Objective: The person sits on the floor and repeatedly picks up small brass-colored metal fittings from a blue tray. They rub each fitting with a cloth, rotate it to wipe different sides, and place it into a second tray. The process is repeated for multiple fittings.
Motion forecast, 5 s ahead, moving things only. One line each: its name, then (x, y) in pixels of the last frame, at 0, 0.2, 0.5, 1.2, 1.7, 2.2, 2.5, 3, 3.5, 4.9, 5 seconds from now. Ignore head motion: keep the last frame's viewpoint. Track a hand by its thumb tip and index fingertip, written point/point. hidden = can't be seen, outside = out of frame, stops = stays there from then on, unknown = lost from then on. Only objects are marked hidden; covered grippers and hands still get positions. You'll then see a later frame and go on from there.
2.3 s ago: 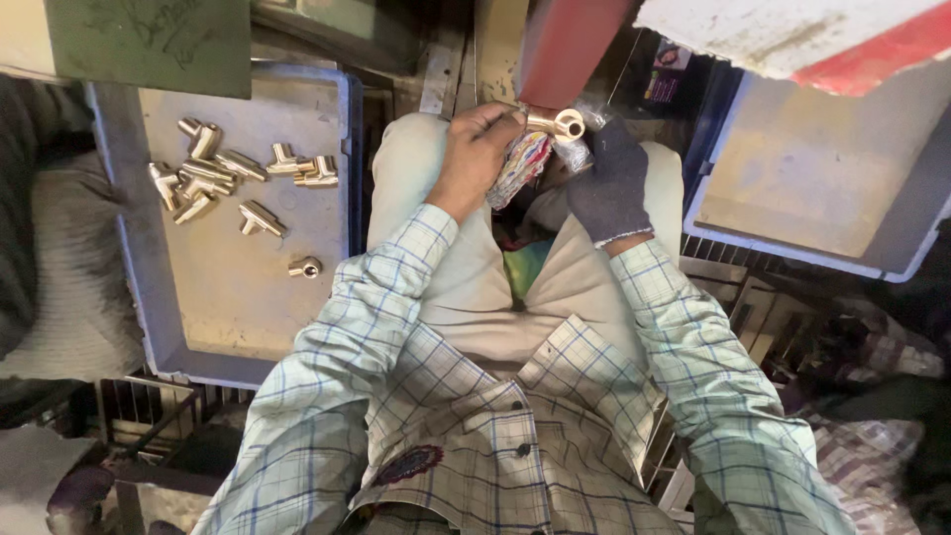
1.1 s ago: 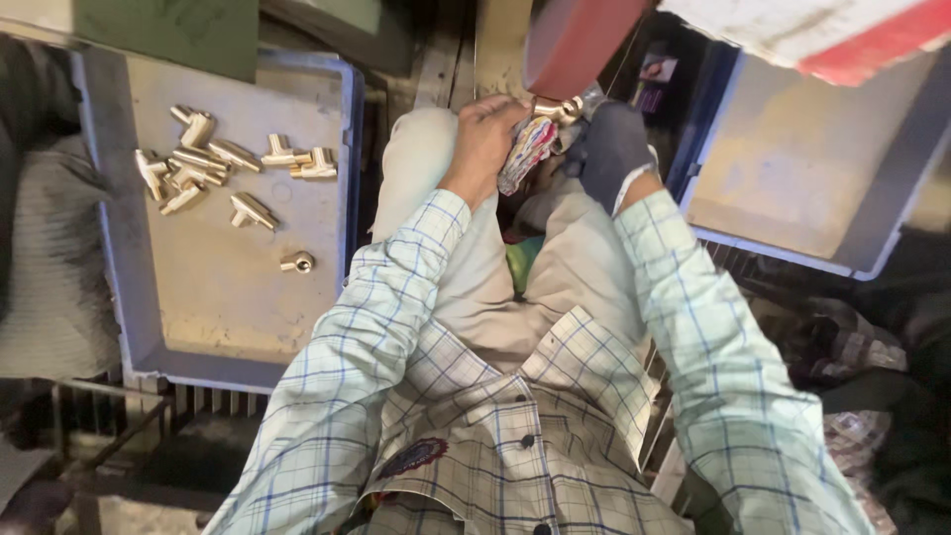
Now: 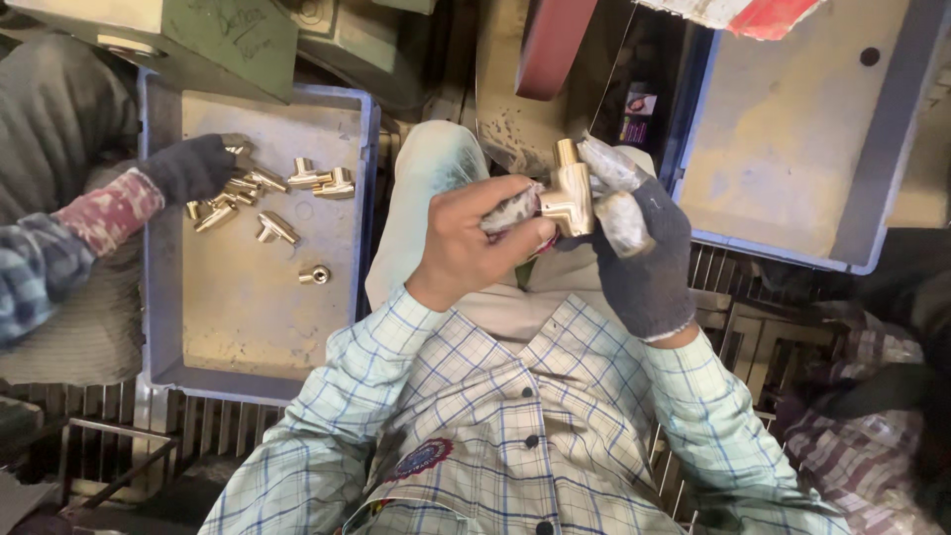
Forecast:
multicolored folded cloth: (511, 213) (521, 241) (525, 187) (519, 151) (513, 147) (465, 178) (451, 204) (345, 210) (299, 238) (450, 115) (449, 116)
brass tap fitting: (566, 195) (563, 197) (565, 148) (546, 112) (542, 120) (563, 186) (530, 193) (331, 218) hidden (308, 207) (308, 207)
brass tap fitting: hidden hidden hidden (754, 146) (754, 146) (754, 146) (754, 146) (754, 146) (754, 146) (700, 177) (707, 184)
left hand: (543, 225)/(527, 187) (533, 201)/(532, 185) (523, 141)/(533, 149) (517, 109)/(523, 110) (514, 109)/(519, 111) (445, 139)/(466, 134) (430, 186)/(440, 165) (307, 206)/(319, 189) (270, 219)/(274, 215) (436, 105)/(440, 98) (433, 106)/(437, 99)
right hand: (608, 206)/(594, 160) (556, 235)/(585, 163) (569, 165)/(594, 117) (558, 111)/(565, 87) (580, 109)/(561, 108) (588, 157)/(548, 159) (526, 226)/(507, 201) (518, 169)/(510, 146) (707, 221)/(706, 223) (710, 166)/(719, 151) (722, 167)/(728, 150)

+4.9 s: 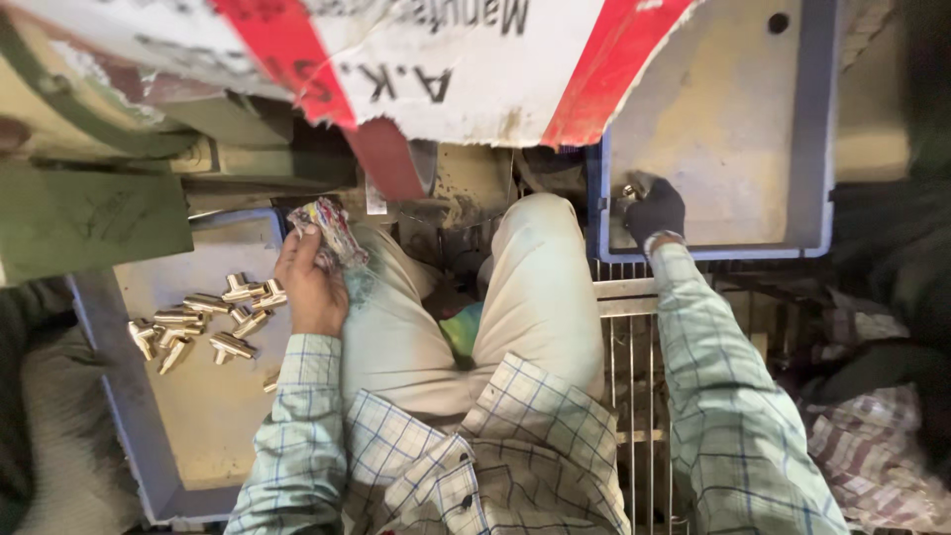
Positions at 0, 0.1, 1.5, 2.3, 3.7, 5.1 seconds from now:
multicolored folded cloth: (330, 232) (330, 232) (413, 309) (411, 246) (410, 278) (410, 239)
brass tap fitting: (632, 193) (636, 203) (454, 253) (442, 206) (446, 229) (447, 193)
left hand: (311, 229)/(314, 219) (309, 230)/(313, 220) (402, 279)/(409, 266) (401, 206)/(410, 205) (401, 239)/(413, 246) (395, 200)/(407, 206)
right hand: (630, 191)/(637, 172) (637, 196)/(641, 176) (448, 291)/(446, 257) (443, 206)/(443, 191) (434, 263)/(428, 231) (451, 222)/(439, 192)

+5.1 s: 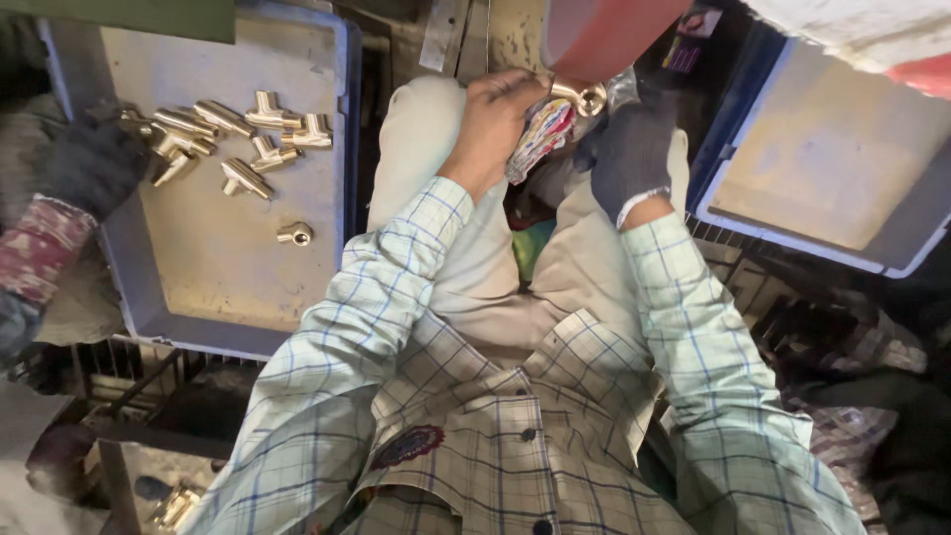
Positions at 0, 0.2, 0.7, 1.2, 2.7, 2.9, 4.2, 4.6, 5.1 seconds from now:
multicolored folded cloth: (541, 138) (537, 136) (515, 298) (545, 309) (538, 146) (532, 227) (507, 252) (496, 241) (494, 231)
brass tap fitting: (580, 97) (572, 92) (599, 294) (611, 277) (580, 96) (585, 209) (602, 283) (601, 263) (582, 258)
left hand: (544, 84)/(553, 97) (543, 79)/(551, 97) (533, 291)/(531, 264) (542, 269)/(549, 250) (547, 89)/(551, 87) (543, 216)/(545, 191) (498, 232)/(509, 197) (483, 228)/(489, 189) (499, 240)/(488, 183)
right hand: (596, 132)/(597, 91) (594, 112)/(586, 121) (560, 320)/(608, 243) (609, 282)/(644, 243) (590, 117)/(579, 119) (586, 242)/(593, 190) (610, 286)/(584, 233) (624, 281)/(583, 225) (608, 285)/(568, 238)

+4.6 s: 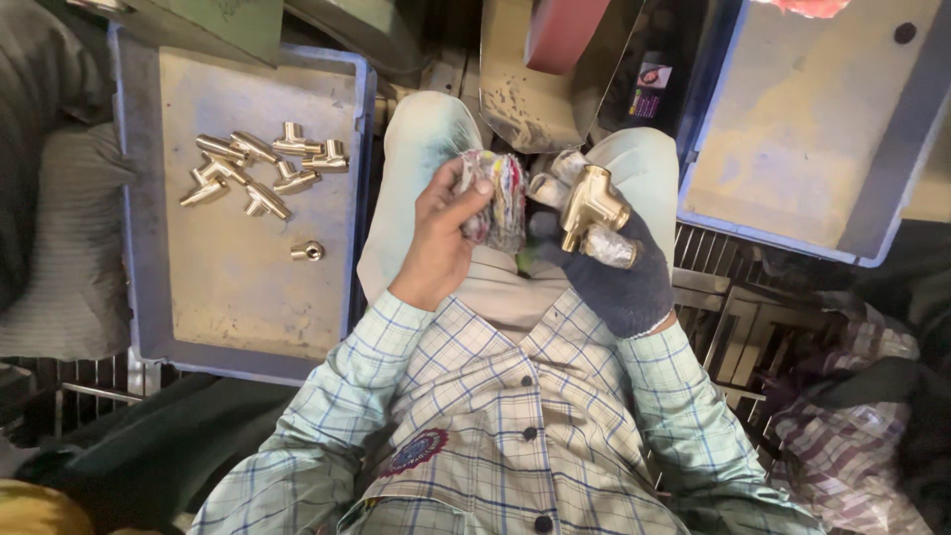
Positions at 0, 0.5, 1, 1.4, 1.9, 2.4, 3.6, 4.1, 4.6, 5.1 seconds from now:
multicolored folded cloth: (495, 199) (492, 190) (489, 195) (499, 191) (495, 213) (505, 226) (502, 246) (496, 223) (420, 192) (326, 191)
brass tap fitting: (590, 204) (571, 203) (552, 208) (548, 206) (544, 216) (547, 205) (549, 202) (534, 215) (406, 157) (284, 172)
left hand: (483, 183)/(486, 155) (498, 193)/(485, 150) (490, 193)/(483, 154) (516, 209)/(509, 161) (519, 208)/(509, 183) (523, 216)/(517, 189) (504, 202)/(516, 201) (499, 198)/(516, 185) (395, 171)/(408, 149) (292, 172)/(302, 164)
right hand: (612, 214)/(572, 174) (598, 222)/(559, 190) (551, 237)/(568, 173) (543, 233)/(566, 181) (548, 230)/(558, 186) (565, 226)/(560, 189) (565, 229)/(563, 190) (537, 239)/(557, 192) (542, 206)/(540, 171) (559, 190)/(537, 178)

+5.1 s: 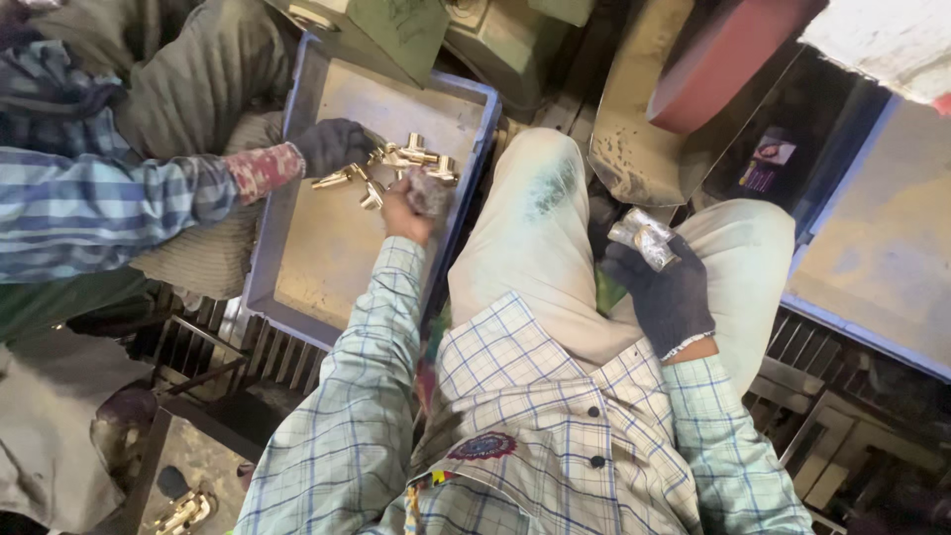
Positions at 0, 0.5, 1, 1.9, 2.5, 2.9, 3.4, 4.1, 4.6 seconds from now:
multicolored folded cloth: (429, 193) (636, 231) (642, 217) (624, 218) (626, 221) (624, 219) (615, 226) (625, 234) (634, 242)
brass tap fitting: hidden (949, 197) (949, 197) (949, 197) (949, 197) (949, 197) (949, 197) (949, 197) (912, 237)
left hand: (405, 171)/(416, 166) (646, 198)/(656, 197) (640, 204)/(640, 200) (633, 200)/(640, 203) (634, 196)/(639, 204) (631, 197)/(639, 205) (621, 194)/(630, 205) (633, 199)/(647, 216) (640, 209)/(649, 225)
right hand: (661, 238)/(640, 222) (728, 232)/(696, 251) (637, 246)/(616, 242) (602, 251)/(592, 266) (600, 254)/(588, 274) (604, 251)/(589, 268) (600, 257)/(594, 287) (944, 206)/(893, 204) (901, 147)/(922, 124)

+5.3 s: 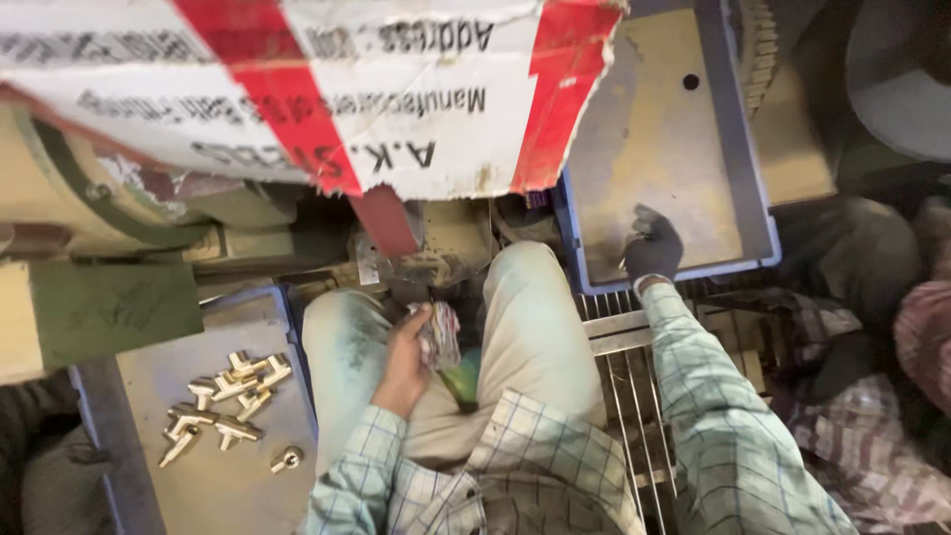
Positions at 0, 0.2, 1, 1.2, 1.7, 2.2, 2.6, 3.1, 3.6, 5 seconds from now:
multicolored folded cloth: (438, 334) (446, 335) (375, 411) (373, 390) (417, 412) (406, 371) (410, 309) (406, 297) stops
brass tap fitting: (635, 235) (602, 264) (417, 393) (452, 364) (434, 372) (425, 333) (422, 269) (411, 261) stops
left hand: (427, 307)/(442, 307) (438, 318)/(447, 307) (396, 416)/(388, 372) (323, 370)/(373, 355) (396, 379)/(422, 365) (394, 341)/(401, 328) (401, 274)/(407, 274) (392, 262)/(401, 265) stops
right hand: (632, 232)/(637, 208) (602, 276)/(609, 249) (420, 415)/(413, 377) (452, 380)/(450, 344) (434, 387)/(418, 351) (433, 347)/(427, 311) (432, 279)/(425, 254) (425, 262)/(421, 243) (448, 248)/(441, 237) (417, 269)/(418, 245)

